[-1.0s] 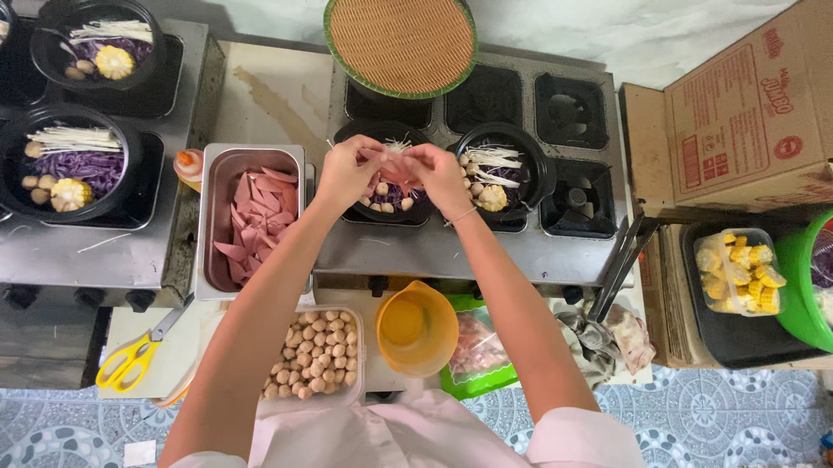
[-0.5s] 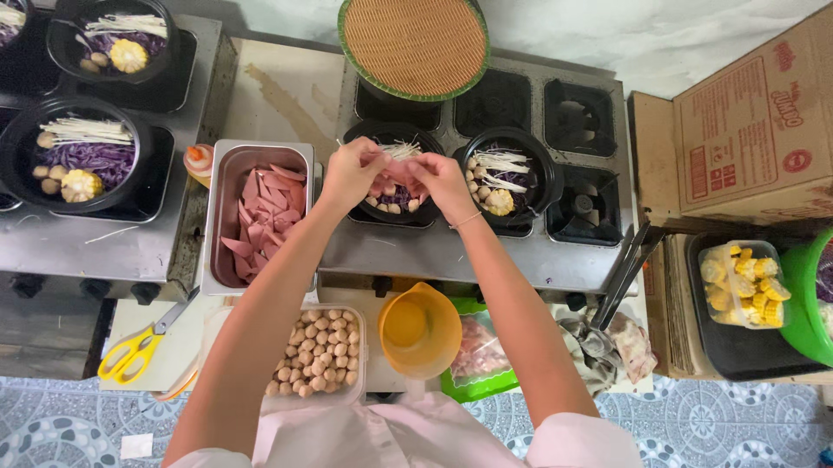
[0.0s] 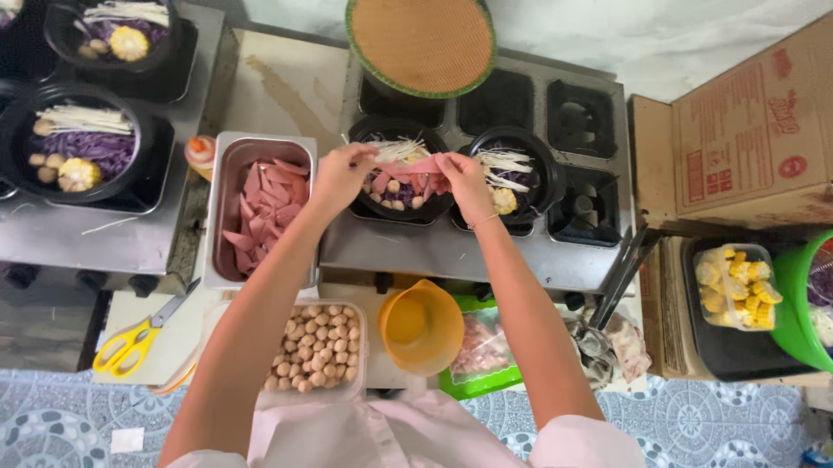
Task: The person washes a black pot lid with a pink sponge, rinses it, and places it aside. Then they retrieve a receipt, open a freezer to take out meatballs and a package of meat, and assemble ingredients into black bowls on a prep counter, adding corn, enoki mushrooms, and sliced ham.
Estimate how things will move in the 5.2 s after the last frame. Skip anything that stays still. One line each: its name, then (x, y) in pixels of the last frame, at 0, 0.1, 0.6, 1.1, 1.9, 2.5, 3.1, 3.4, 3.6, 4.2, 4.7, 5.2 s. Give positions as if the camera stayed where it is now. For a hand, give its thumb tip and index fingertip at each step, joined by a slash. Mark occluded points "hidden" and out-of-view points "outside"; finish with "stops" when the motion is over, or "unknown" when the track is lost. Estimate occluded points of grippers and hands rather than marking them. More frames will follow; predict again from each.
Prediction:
handful of pink ham slices: hidden hidden hidden hidden hidden hidden (322, 236) (329, 212) (347, 203) (524, 199) (507, 188) (507, 199)
left hand: (369, 157)/(371, 150) (343, 161)/(346, 153) (299, 233)/(302, 226) (295, 240)/(296, 240) (384, 180)/(390, 163) (278, 240)/(250, 207) (293, 247)/(270, 209) (280, 228)/(272, 205) (310, 197)/(313, 177) (462, 160)/(461, 157) (468, 168)/(472, 169) (494, 173)/(502, 159)
right hand: (440, 160)/(433, 167) (438, 163)/(436, 163) (350, 206)/(345, 203) (323, 241)/(324, 242) (461, 185)/(458, 175) (325, 256)/(294, 231) (325, 246)/(321, 228) (321, 218)/(318, 208) (340, 201)/(334, 183) (519, 185)/(511, 177) (505, 177)/(495, 170) (504, 187)/(498, 185)

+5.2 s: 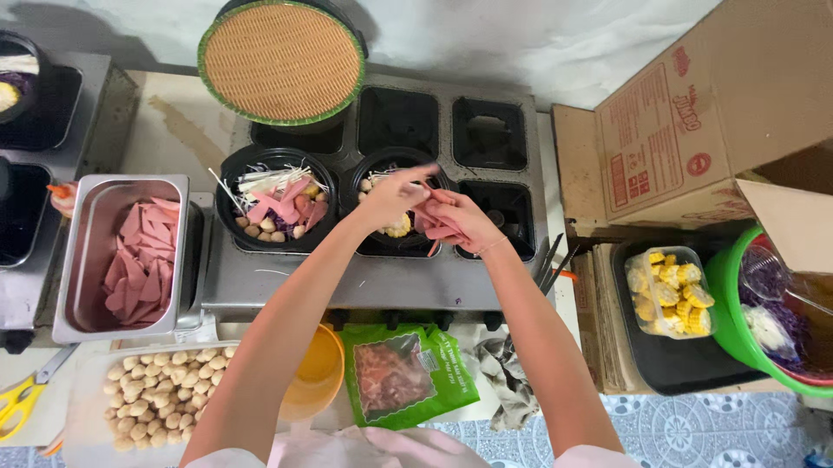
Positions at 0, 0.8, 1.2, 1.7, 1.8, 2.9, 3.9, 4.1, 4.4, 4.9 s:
handful of pink ham slices: (436, 217) (445, 213) (447, 211) (454, 203) (453, 201) (439, 206) (425, 195) (426, 197) (437, 197) (461, 227)
left hand: (422, 192)/(430, 177) (410, 182)/(414, 185) (413, 178)/(414, 181) (423, 200)/(425, 203) (425, 207)/(424, 216) (406, 190)/(405, 186) (417, 184)/(420, 177) (414, 182)/(416, 176) (412, 180)/(413, 177) (421, 185)/(423, 182)
right hand: (430, 206)/(426, 204) (442, 193)/(429, 188) (447, 192)/(435, 187) (456, 181)/(443, 174) (455, 177)/(444, 168) (446, 181)/(433, 173) (428, 196)/(419, 195) (437, 197)/(428, 204) (451, 202)/(446, 205) (460, 202)/(452, 203)

